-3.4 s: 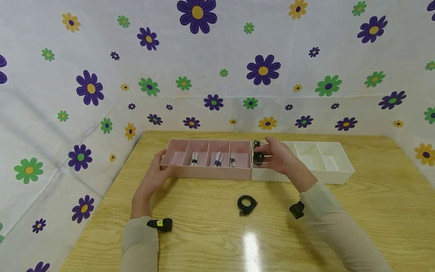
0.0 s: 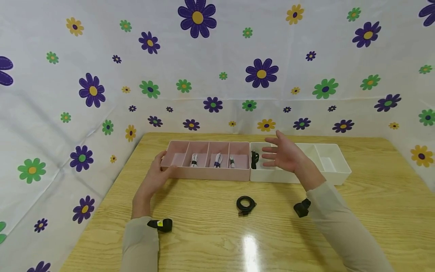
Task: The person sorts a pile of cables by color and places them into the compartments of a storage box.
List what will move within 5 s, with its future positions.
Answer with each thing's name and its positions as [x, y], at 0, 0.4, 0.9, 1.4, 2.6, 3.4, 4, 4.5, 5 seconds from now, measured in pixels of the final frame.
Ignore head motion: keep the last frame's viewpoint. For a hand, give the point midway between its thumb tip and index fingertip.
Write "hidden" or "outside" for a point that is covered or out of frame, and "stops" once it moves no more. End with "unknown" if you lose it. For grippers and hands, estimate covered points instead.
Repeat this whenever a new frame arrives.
right hand: [260, 135] [268, 135] [282, 138] [286, 146] [258, 167] [239, 190] [234, 190] [234, 193] [234, 197]

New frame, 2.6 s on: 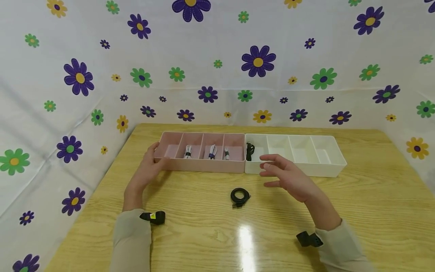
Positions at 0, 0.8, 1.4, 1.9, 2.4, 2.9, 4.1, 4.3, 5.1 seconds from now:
black cable coiled in a ring: [240, 196] [240, 196] [240, 196] [240, 196] [238, 196] [239, 196] [246, 193] stops
right hand: [252, 160] [234, 183] [228, 183] [228, 186] [229, 190] [229, 193] [235, 184] [236, 183] [239, 181]

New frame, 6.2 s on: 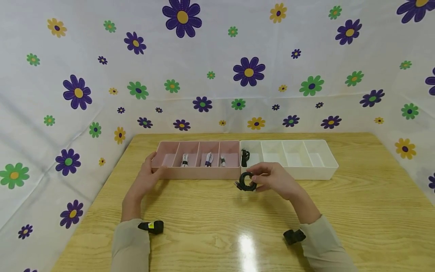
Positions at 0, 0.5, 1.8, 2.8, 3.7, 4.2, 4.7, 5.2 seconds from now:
black cable coiled in a ring: [247, 181] [252, 174] [263, 162] [276, 149] [271, 152] stops
right hand: [241, 173] [246, 167] [258, 157] [266, 144] [262, 139] stops

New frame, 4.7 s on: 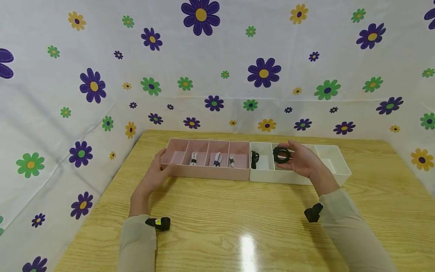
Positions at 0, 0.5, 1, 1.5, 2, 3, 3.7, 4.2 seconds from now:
right hand: [271, 143] [271, 142] [272, 141] [270, 143] [269, 144] [266, 145] [265, 148] [260, 150]

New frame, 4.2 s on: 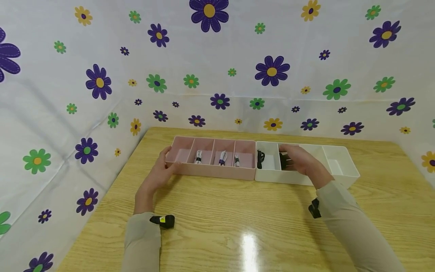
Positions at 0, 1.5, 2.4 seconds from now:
right hand: [266, 149] [274, 141] [281, 140]

